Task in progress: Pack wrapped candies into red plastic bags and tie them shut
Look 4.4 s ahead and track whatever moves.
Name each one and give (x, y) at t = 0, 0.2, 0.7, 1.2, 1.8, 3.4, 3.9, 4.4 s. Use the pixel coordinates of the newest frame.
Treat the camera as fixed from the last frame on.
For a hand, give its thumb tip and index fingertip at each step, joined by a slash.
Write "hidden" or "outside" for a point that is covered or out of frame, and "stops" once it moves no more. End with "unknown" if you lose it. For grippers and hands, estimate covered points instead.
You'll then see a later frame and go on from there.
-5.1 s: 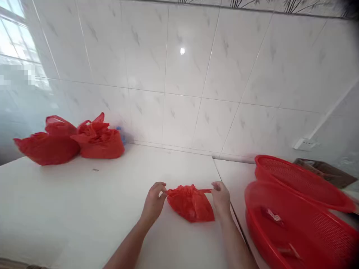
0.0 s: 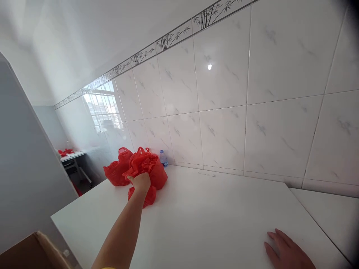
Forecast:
small tied red plastic bag: (142, 196) (135, 195) (113, 217) (113, 217) (113, 217) (113, 217) (113, 217) (132, 217)
red bag stuffed with spare plastic bags: (150, 169) (150, 169) (151, 178) (168, 181) (249, 208) (279, 201) (281, 201) (281, 203)
left hand: (144, 179)/(146, 181) (135, 178)/(139, 181) (147, 186)/(150, 187) (170, 189)/(173, 192) (218, 209)/(230, 217) (221, 201)/(233, 183) (120, 197)/(112, 190) (135, 201)/(127, 194)
right hand: (268, 245)/(268, 236) (268, 244)/(267, 235) (272, 245)/(268, 237) (272, 245)/(268, 237) (270, 247)/(267, 226) (272, 249)/(265, 237) (276, 241)/(277, 223) (283, 244)/(279, 227)

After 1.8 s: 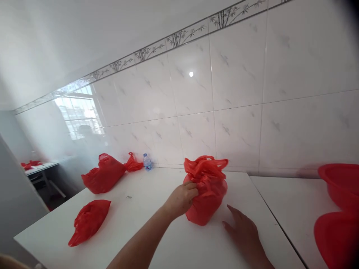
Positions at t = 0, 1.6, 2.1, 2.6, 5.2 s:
small tied red plastic bag: (90, 220) (90, 220) (90, 220) (112, 217) (135, 203)
red bag stuffed with spare plastic bags: (205, 191) (232, 185) (232, 185) (231, 185) (236, 166)
left hand: (187, 197)/(195, 202) (194, 192)/(202, 176) (100, 202)/(92, 196) (116, 204)/(108, 198) (217, 175)/(213, 164)
right hand: (228, 222)/(228, 207) (229, 223)/(226, 215) (230, 216)/(232, 202) (234, 216)/(232, 204) (230, 238)/(225, 236)

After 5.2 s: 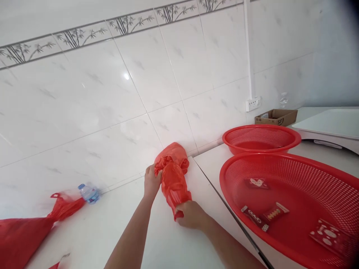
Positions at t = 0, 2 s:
red bag stuffed with spare plastic bags: (172, 158) (159, 170)
open red plastic bag with handles: (175, 188) (176, 257)
left hand: (162, 173)/(157, 164) outside/(161, 235)
right hand: (182, 220)/(179, 221) (188, 252)/(182, 250)

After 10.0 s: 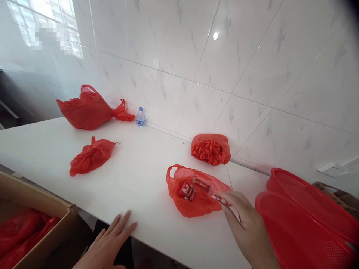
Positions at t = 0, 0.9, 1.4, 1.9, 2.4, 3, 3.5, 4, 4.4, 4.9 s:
open red plastic bag with handles: (195, 193) (195, 193) (197, 184) (197, 184) (198, 184) (194, 187) stops
red polka-dot candy packet: (225, 205) (202, 205) (202, 194) hidden hidden (198, 194) (199, 186) (201, 187) (198, 185) (196, 189)
red and white candy packet: (185, 189) (185, 189) (185, 189) (185, 189) (187, 185) (190, 181) (190, 176) (190, 176) (192, 177) (195, 176)
dark red wrapped candy bar: (191, 194) (191, 194) (191, 194) (191, 194) (196, 178) (195, 184) (195, 180) (195, 180) (196, 181) (198, 181)
red and gold wrapped candy bar: (201, 185) (201, 185) (201, 185) (201, 185) (201, 185) (201, 185) (201, 185) (201, 185) (202, 173) hidden
left hand: (109, 268)/(136, 223) (156, 201)/(150, 180) (181, 170)/(180, 166) (175, 170)/(175, 164) (188, 181)/(191, 175) (187, 191)/(189, 176) (185, 190)/(188, 174) (185, 183)/(187, 175) stops

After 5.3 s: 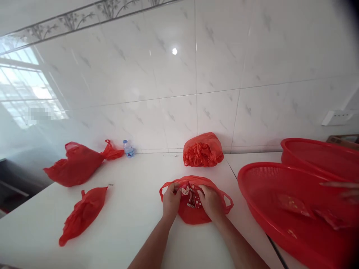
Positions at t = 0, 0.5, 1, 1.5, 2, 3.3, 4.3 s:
red polka-dot candy packet: (198, 201) (198, 202) (199, 201) (199, 200) (199, 199) (201, 194) (200, 201)
left hand: (180, 190)/(181, 186) (181, 190)/(181, 186) (189, 198)/(189, 195) (193, 205)/(190, 197) (186, 200)/(187, 201) (186, 196)/(185, 199) (188, 197)/(190, 194)

